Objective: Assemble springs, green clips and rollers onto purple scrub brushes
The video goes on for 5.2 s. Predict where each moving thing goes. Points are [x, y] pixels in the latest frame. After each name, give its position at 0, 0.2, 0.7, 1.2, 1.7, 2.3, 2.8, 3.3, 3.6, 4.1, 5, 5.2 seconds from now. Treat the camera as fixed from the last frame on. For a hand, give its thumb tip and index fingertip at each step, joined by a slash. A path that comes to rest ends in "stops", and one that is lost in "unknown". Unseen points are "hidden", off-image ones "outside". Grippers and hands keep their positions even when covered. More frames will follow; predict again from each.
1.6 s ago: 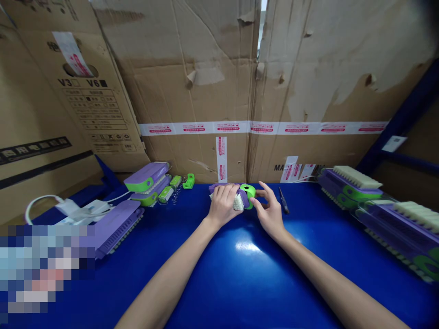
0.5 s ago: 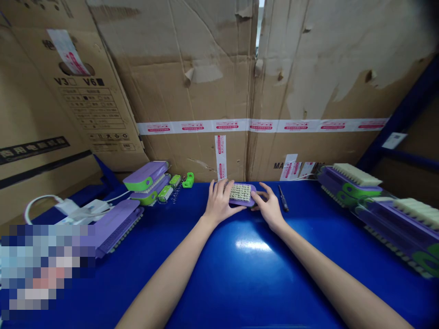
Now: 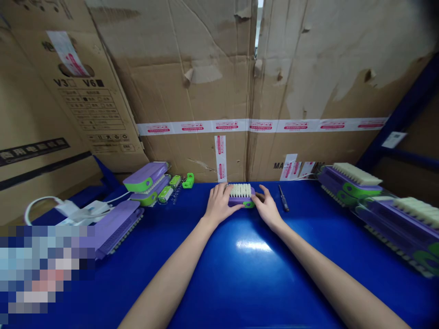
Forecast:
left hand: [242, 206]/[233, 187] [242, 206]/[234, 187] [236, 200]/[225, 181] [240, 207]/[233, 191] [228, 201]/[230, 187] [222, 199]/[228, 193] [221, 197]/[223, 197] [218, 193]/[218, 193] [217, 192]/[220, 189] [221, 191]/[223, 192] [220, 189]/[222, 190] [220, 187]/[221, 185]
right hand: [252, 194]/[257, 184] [252, 196]/[257, 183] [252, 200]/[255, 181] [256, 193]/[255, 183] [252, 196]/[253, 183] [247, 200]/[251, 184] stops

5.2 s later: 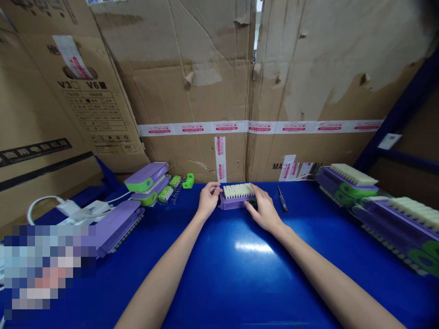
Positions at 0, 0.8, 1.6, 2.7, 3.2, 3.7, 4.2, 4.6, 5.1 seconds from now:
left hand: [220, 187]/[220, 186] [224, 194]/[224, 184] [231, 198]/[229, 186] [227, 196]/[227, 182] [228, 196]/[222, 181] [222, 193]/[221, 182] [214, 186]/[212, 192] [214, 186]/[212, 192] [214, 189]/[215, 186]

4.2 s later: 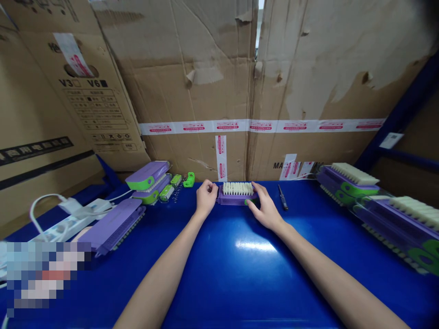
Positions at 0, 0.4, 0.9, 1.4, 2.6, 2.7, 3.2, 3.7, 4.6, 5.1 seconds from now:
left hand: [215, 185]/[213, 190] [215, 185]/[213, 191] [215, 188]/[216, 185] [212, 192]/[215, 185] [210, 194]/[213, 189] [210, 193]/[213, 188] [233, 202]/[225, 182] stops

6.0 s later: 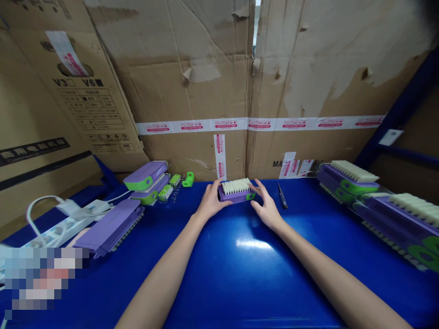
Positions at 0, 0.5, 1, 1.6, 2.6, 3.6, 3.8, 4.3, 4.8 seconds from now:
right hand: [253, 202]/[254, 178] [253, 201]/[254, 179] [256, 199]/[256, 179] [257, 198]/[256, 179] [261, 198]/[258, 181] [256, 200]/[256, 179] stops

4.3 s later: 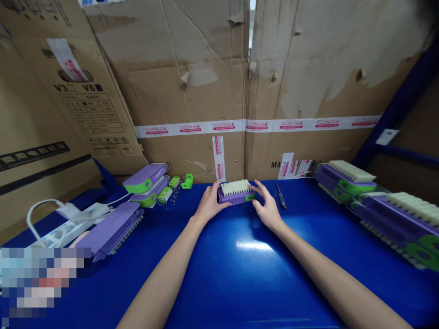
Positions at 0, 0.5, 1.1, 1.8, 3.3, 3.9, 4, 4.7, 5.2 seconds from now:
flat green clip: [164, 194] [164, 194] [164, 194] [164, 194] [166, 191] [166, 190] [166, 187] [195, 192] [197, 192]
white roller in wire frame: [166, 197] [166, 197] [166, 197] [166, 197] [169, 193] [169, 192] [169, 190] [197, 196] [199, 196]
left hand: [230, 204]/[223, 181] [230, 204]/[223, 181] [225, 191]/[220, 180] [197, 194]/[197, 196] [169, 196]/[165, 196] [167, 194]/[163, 194] [168, 193]/[164, 193] [193, 196]/[189, 194] [194, 197]/[196, 195]
right hand: [254, 202]/[253, 180] [255, 201]/[254, 179] [255, 200]/[255, 179] [255, 201]/[255, 181] [255, 202]/[254, 182] [255, 202]/[254, 182] [254, 202]/[254, 181] [253, 204]/[247, 182] [240, 218]/[231, 199]

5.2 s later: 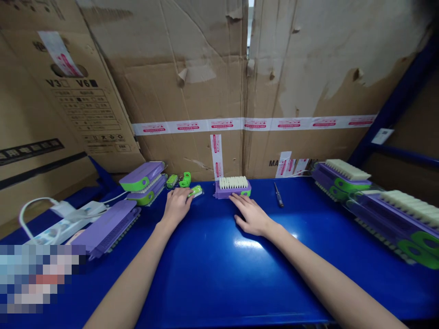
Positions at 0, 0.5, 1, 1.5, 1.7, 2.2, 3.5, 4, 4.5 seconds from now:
flat green clip: [195, 190] [193, 191] [208, 192] [227, 204] [231, 205] [232, 203] hidden [237, 201] [236, 199]
small metal spring: hidden hidden hidden hidden hidden hidden [243, 198] [257, 178] [257, 178]
left hand: [192, 195]/[194, 193] [190, 192]/[192, 193] [206, 196]/[209, 196] [197, 192]/[197, 189] [176, 192]/[173, 189] [173, 194]/[171, 189] [241, 201]/[246, 194] [232, 201]/[228, 189] [232, 203]/[237, 196]
right hand: [237, 216]/[229, 197] [238, 207]/[235, 190] [240, 208]/[233, 192] [237, 213]/[229, 206] [239, 209]/[231, 203] [240, 209]/[232, 204] [239, 203]/[235, 188] [242, 195]/[243, 193] [245, 189]/[243, 193]

